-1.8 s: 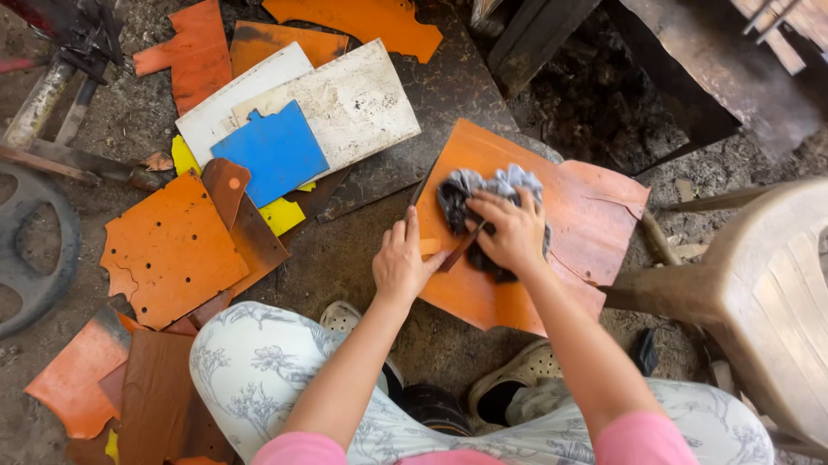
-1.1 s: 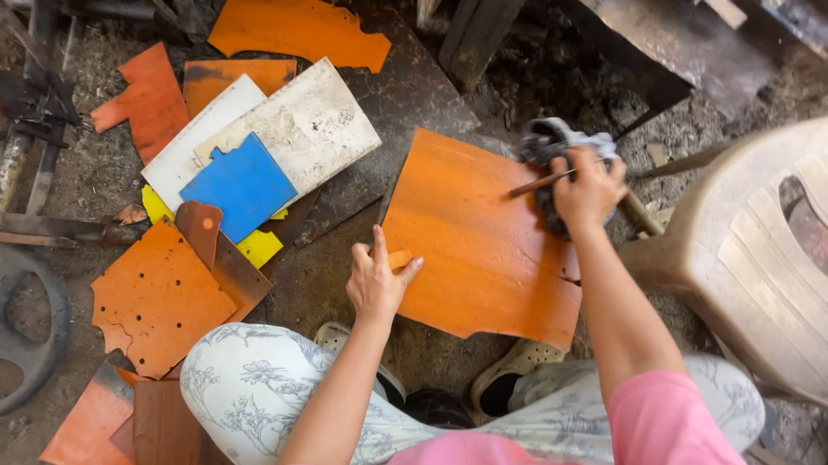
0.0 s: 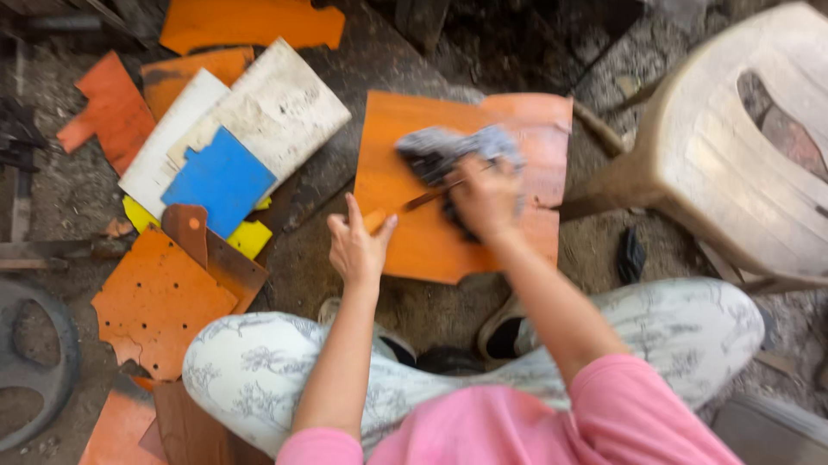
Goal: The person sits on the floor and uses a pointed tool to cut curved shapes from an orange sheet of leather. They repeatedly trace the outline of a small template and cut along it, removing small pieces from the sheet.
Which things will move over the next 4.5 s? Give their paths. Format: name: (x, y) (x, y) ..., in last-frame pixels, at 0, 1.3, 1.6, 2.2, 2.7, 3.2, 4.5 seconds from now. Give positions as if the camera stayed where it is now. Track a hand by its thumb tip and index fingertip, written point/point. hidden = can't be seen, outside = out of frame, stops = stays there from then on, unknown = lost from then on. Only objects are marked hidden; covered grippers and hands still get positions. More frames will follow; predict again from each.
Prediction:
dark gray rag: (461, 168) (618, 238) (496, 184) (468, 163) (396, 168) (375, 251) (715, 174)
awl with dark brown handle: (433, 195) (619, 243) (474, 197) (439, 168) (371, 209) (361, 302) (488, 189)
small curved orange template: (374, 222) (355, 203) (341, 204) (293, 152) (348, 127) (354, 124) (343, 207)
left hand: (396, 221)/(349, 195) (349, 195)/(345, 202) (333, 195)/(344, 197) (297, 159)/(304, 156) (382, 141)/(347, 95) (385, 143)/(359, 98) (350, 198)/(339, 201)
right hand: (453, 176)/(462, 173) (639, 216)/(650, 217) (498, 165)/(515, 148) (463, 145)/(468, 126) (383, 196)/(369, 175) (362, 298)/(356, 285) (509, 144)/(502, 136)

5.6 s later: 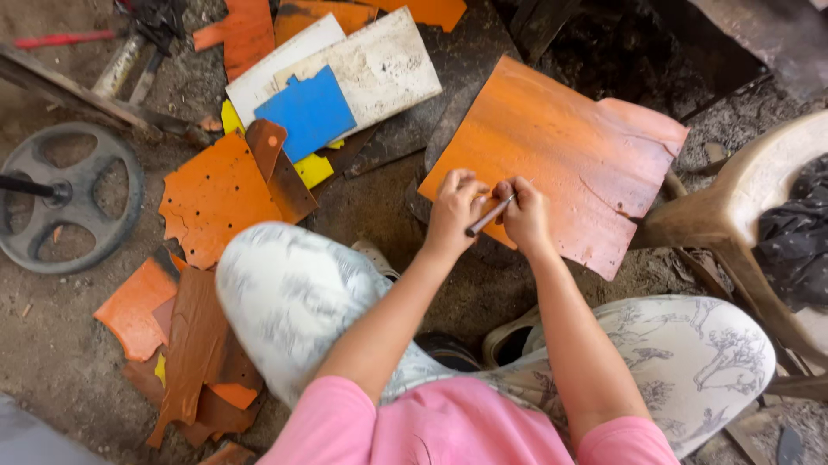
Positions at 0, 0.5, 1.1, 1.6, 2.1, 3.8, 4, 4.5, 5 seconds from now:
awl with dark brown handle: (492, 214) (518, 182) (530, 179) stops
small curved orange template: (492, 207) (528, 197) (531, 198) (531, 198) (531, 198) (531, 198) (531, 198) (531, 198) (544, 188)
left hand: (483, 195)/(483, 187) (487, 134)/(476, 122) (423, 81)/(400, 58) (497, 81)/(513, 70) (479, 99)/(491, 85) unknown
right hand: (498, 182)/(494, 194) (538, 170)/(530, 161) (611, 159)/(610, 149) (618, 155)/(613, 133) (581, 123)/(577, 111) (513, 147)/(509, 132) (515, 149)/(512, 135) (539, 171)/(540, 157) (530, 207)/(559, 183)

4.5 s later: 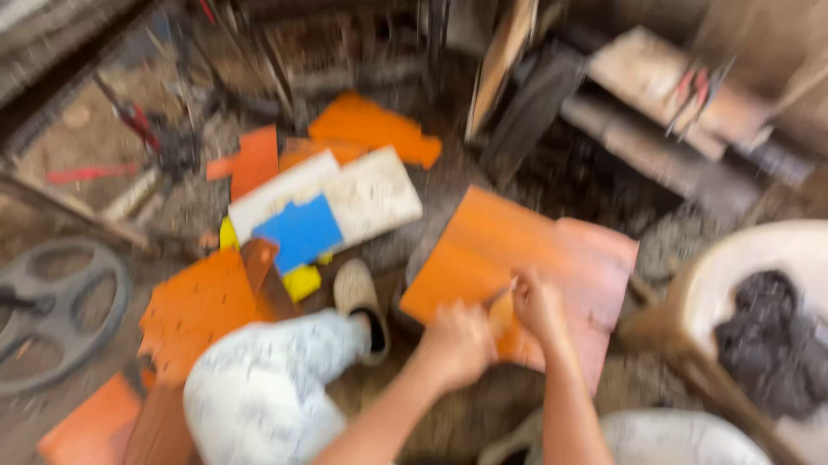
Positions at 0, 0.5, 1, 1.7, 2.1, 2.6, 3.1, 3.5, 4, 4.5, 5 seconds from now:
large orange sheet: (523, 284) (523, 284) (523, 284) (525, 280) (514, 256) stops
awl with dark brown handle: (502, 292) (502, 292) (502, 292) (499, 297) (494, 269) (488, 265) (489, 258) (514, 265) (516, 283) (515, 280) (514, 289)
small curved orange template: (502, 316) (518, 301) (506, 299) (438, 309) (452, 322) (457, 317) (459, 312) (451, 309) stops
left hand: (495, 351)/(486, 345) (417, 295)/(408, 278) (396, 290)/(396, 289) (417, 304)/(412, 298) (432, 316)/(425, 312) (431, 308)/(427, 295) (461, 324)/(452, 304) (485, 345)/(485, 329) (463, 327)/(470, 315) (461, 326)/(471, 317) (459, 322)/(469, 315)
right hand: (515, 283)/(516, 271) (511, 317)/(536, 294) (501, 315)/(520, 290) (483, 301)/(491, 294) (494, 292)/(493, 280) (507, 285)/(506, 251) (493, 287)/(489, 263) (517, 263)/(518, 263) (520, 272)/(524, 276) (516, 274)/(519, 275) (515, 280)/(520, 283)

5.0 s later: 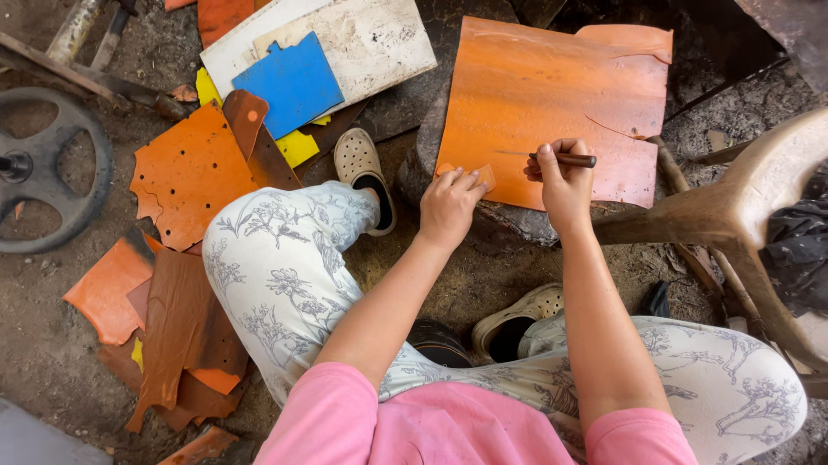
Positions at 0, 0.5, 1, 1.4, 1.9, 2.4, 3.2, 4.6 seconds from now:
awl with dark brown handle: (546, 156) (542, 173) (536, 178) (535, 178) (530, 180) (542, 207) (477, 216) (540, 193)
small curved orange template: (467, 177) (466, 178) (470, 177) (469, 178) (468, 181) (479, 178) hidden (475, 199)
right hand: (544, 146)/(550, 150) (527, 164)/(535, 167) (521, 170)/(527, 175) (520, 166)/(527, 177) (518, 163)/(527, 180) (529, 188)/(532, 205) (458, 190)/(460, 201) (520, 181)/(529, 196)

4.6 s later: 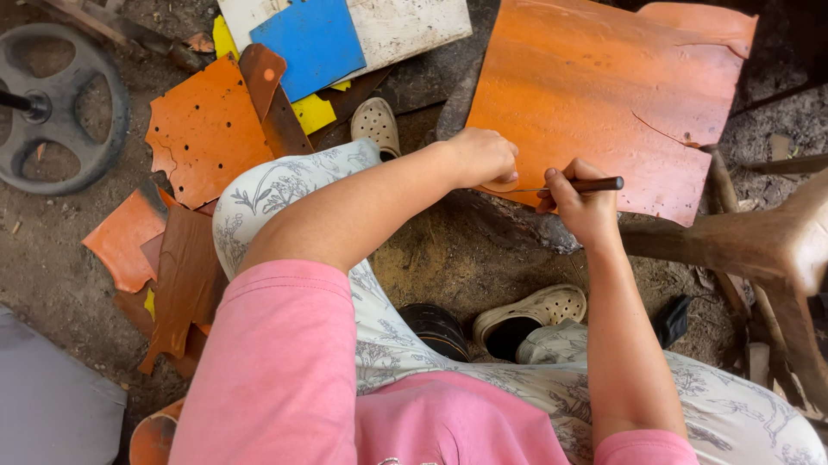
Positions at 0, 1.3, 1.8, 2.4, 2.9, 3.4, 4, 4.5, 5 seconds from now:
awl with dark brown handle: (569, 186) (544, 153) (556, 141) (529, 131) (516, 121) (541, 141) (567, 137) (533, 190) (588, 192)
small curved orange template: (497, 185) (501, 168) (503, 174) (506, 172) (507, 173) (503, 172) (501, 172) (512, 168) (560, 173)
left hand: (511, 183)/(495, 178) (507, 198)/(514, 188) (506, 199)/(512, 187) (518, 203)/(518, 195) (519, 206)/(517, 200) (515, 201)/(517, 194) (508, 196)/(512, 186) (485, 163)/(495, 147) (461, 168)/(452, 164)
right hand: (549, 171)/(557, 188) (529, 135)/(537, 153) (532, 134)/(546, 149) (505, 121)/(518, 137) (490, 120)/(512, 133) (519, 131)/(531, 147) (543, 132)/(561, 145) (520, 189)/(524, 184) (564, 202)/(579, 187)

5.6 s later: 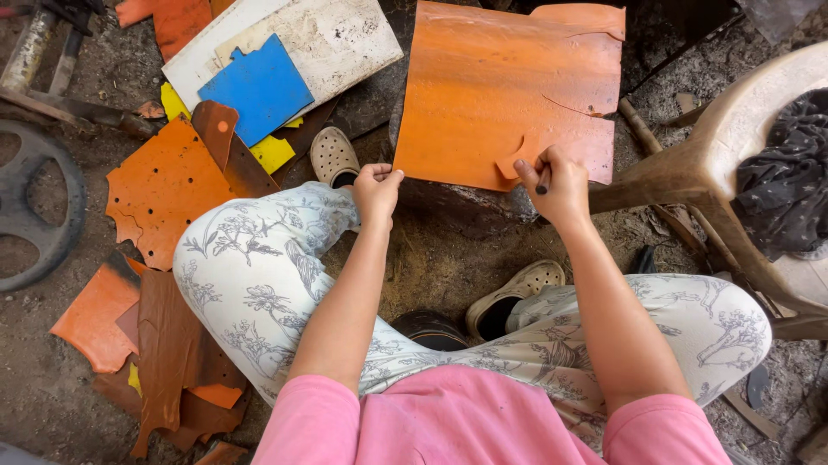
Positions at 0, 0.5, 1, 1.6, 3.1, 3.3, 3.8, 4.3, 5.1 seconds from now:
awl with dark brown handle: (545, 172) (510, 162) (515, 151) (540, 166) (590, 154) (574, 157) (559, 156) (547, 159) (527, 158)
small curved orange template: (516, 159) (491, 171) (479, 169) (490, 171) (492, 171) (493, 170) (496, 172) (495, 172) (490, 174)
left hand: (401, 166)/(391, 162) (391, 157)/(380, 152) (392, 154)/(381, 146) (468, 187)/(473, 179) (486, 193)/(497, 179) (488, 196)/(504, 179) (488, 199)/(500, 184) (491, 199)/(499, 187) (492, 194)/(498, 191)
right hand: (527, 162)/(545, 166) (485, 177)/(502, 161) (484, 157)/(503, 152) (536, 165)/(530, 163) (598, 126)/(589, 135) (574, 132)/(567, 145) (553, 137)/(546, 145) (528, 145)/(534, 154) (504, 148)/(515, 161)

